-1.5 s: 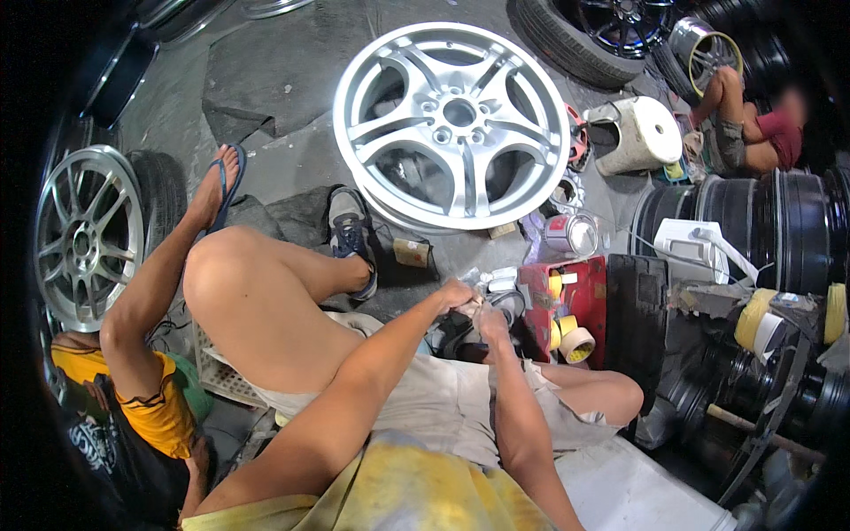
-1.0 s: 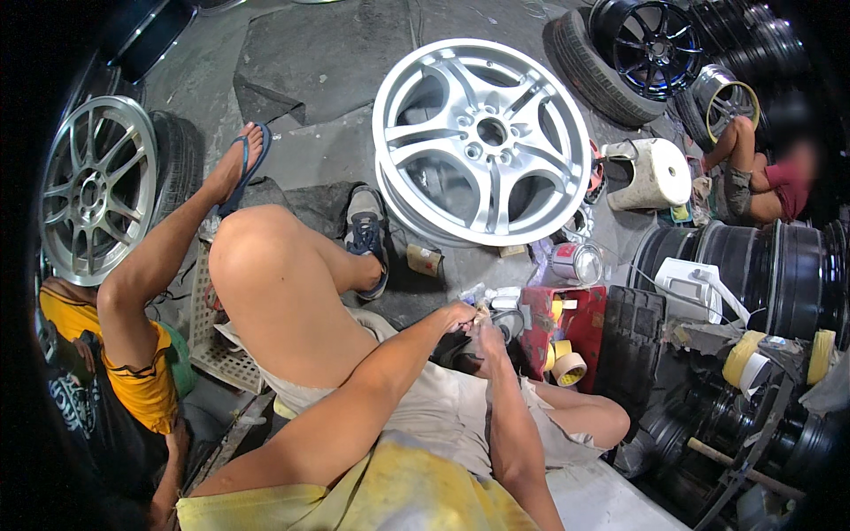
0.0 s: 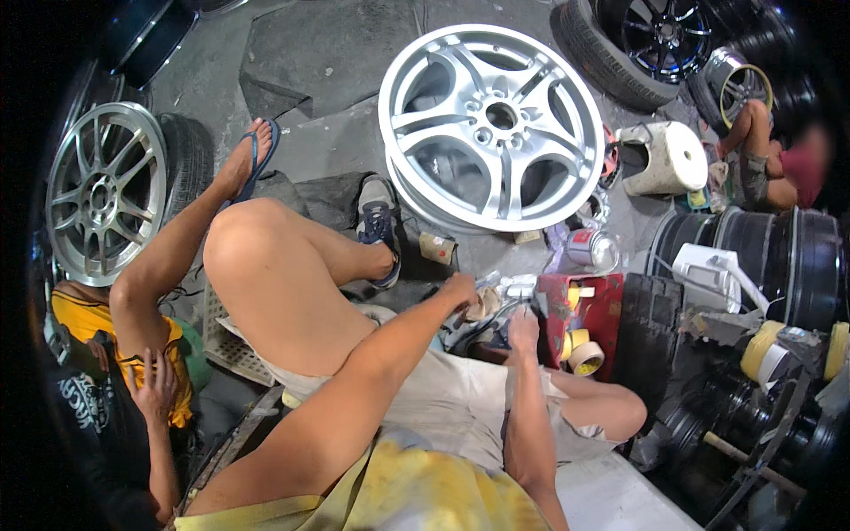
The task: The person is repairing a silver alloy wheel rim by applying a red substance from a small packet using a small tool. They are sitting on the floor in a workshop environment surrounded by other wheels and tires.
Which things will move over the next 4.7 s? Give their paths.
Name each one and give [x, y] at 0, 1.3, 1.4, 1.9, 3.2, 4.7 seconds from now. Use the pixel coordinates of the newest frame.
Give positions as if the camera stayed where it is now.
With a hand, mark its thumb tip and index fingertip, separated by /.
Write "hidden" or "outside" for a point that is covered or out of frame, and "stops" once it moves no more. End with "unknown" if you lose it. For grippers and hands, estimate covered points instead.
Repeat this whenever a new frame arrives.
brown cardboard scrap with red paste: [437, 248] [445, 253] [463, 260] [583, 260] [611, 265] [650, 244]
small thin metal spatula: hidden hidden hidden [573, 293] [575, 284] [586, 275]
left hand: [468, 306]/[463, 299] [427, 250]/[432, 240] [442, 267]/[443, 264] [511, 211]/[506, 208] [541, 225]/[531, 225] [555, 201]/[547, 200]
right hand: [510, 311]/[512, 313] [498, 298]/[494, 302] [504, 289]/[503, 291] [558, 278]/[553, 274] [568, 290]/[582, 277] [578, 289]/[597, 270]

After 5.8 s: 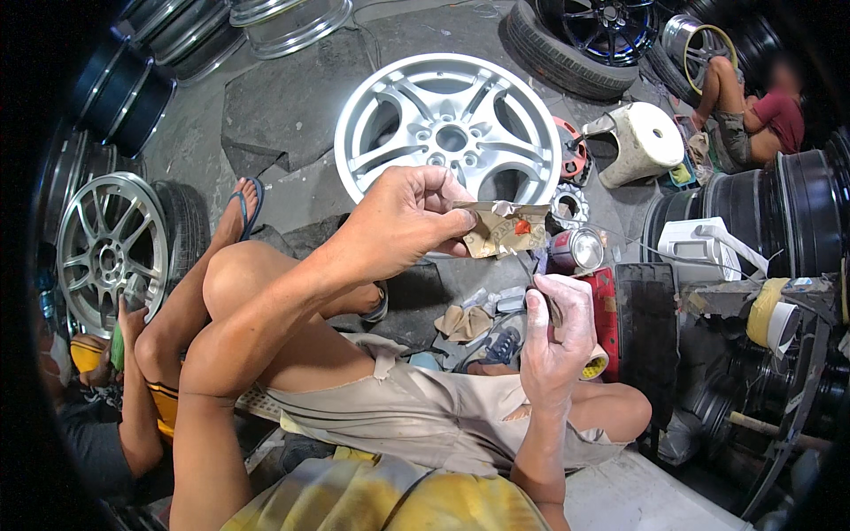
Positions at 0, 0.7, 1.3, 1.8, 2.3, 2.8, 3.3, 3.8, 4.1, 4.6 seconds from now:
small thin metal spatula: [549, 303] [543, 277] [538, 275] [539, 308] [533, 291] [539, 290] [538, 275] [538, 277] [522, 276] [529, 278]
right hand: [533, 296]/[542, 283] [538, 298]/[555, 293] [534, 291]/[548, 278] [522, 298]/[532, 285] [526, 296]/[536, 284] [530, 299]/[542, 286] [537, 294]/[547, 285] [533, 292]/[544, 284] [513, 297]/[529, 288] [528, 301]/[541, 289]

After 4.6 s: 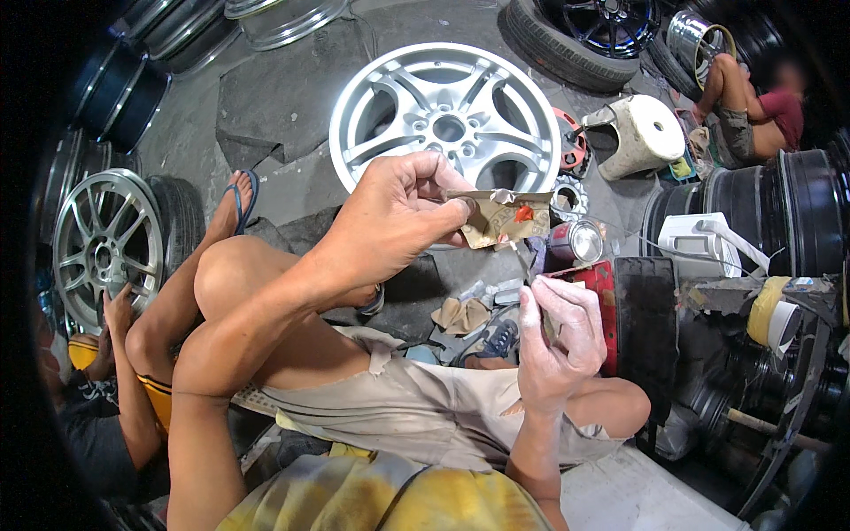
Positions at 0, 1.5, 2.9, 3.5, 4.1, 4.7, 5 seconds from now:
brown cardboard scrap with red paste: [505, 219] [507, 219] [504, 213] [502, 208] [506, 218] [468, 102] [489, 120]
small thin metal spatula: [527, 272] [524, 272] [537, 268] [515, 266] [524, 268] [506, 261] [483, 255]
left hand: [470, 207]/[475, 202] [470, 209]/[472, 205] [471, 203]/[470, 200] [466, 200]/[466, 200] [470, 207]/[475, 200] [411, 102]/[422, 88] [420, 113]/[425, 101]
right hand: [526, 296]/[539, 284] [524, 294]/[536, 278] [539, 288]/[543, 279] [511, 292]/[526, 274] [519, 292]/[526, 273] [504, 272]/[510, 259] [478, 266]/[487, 256]

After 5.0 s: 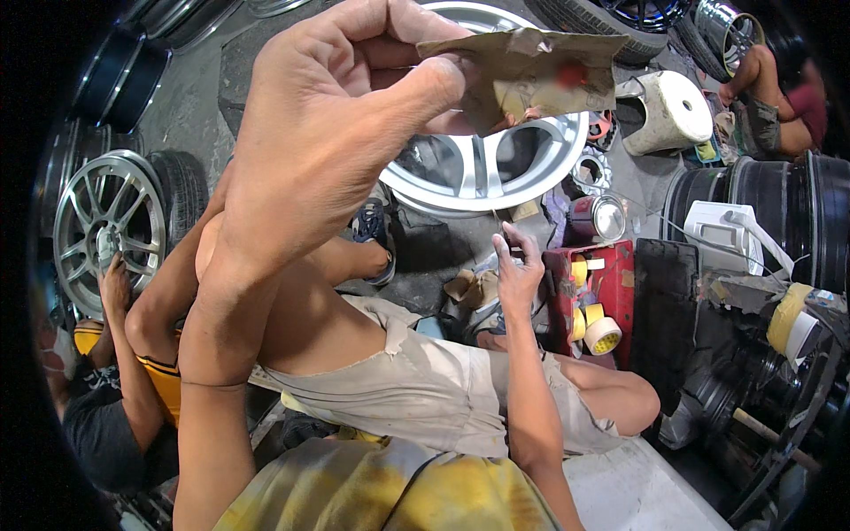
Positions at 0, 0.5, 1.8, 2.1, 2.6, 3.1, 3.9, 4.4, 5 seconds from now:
brown cardboard scrap with red paste: [531, 77] [517, 78] [521, 92] [516, 94] [507, 91] [507, 92] [525, 103] [500, 92] [509, 97]
small thin metal spatula: [502, 227] [484, 228] [497, 224] [494, 226] [501, 222] [485, 226] [507, 226] [497, 221] [498, 222]
left hand: [443, 63]/[449, 51] [438, 66]/[437, 58] [447, 77]/[445, 61] [437, 89]/[434, 71] [433, 84]/[429, 68] [432, 81]/[429, 68] [457, 89]/[453, 71] [430, 82]/[423, 70] [434, 85]/[432, 75]
right hand: [496, 239]/[507, 228] [479, 237]/[487, 227] [499, 232]/[491, 227] [494, 234]/[485, 231] [499, 234]/[503, 227] [482, 237]/[490, 227] [504, 234]/[514, 227] [495, 233]/[503, 224] [493, 228]/[502, 221]

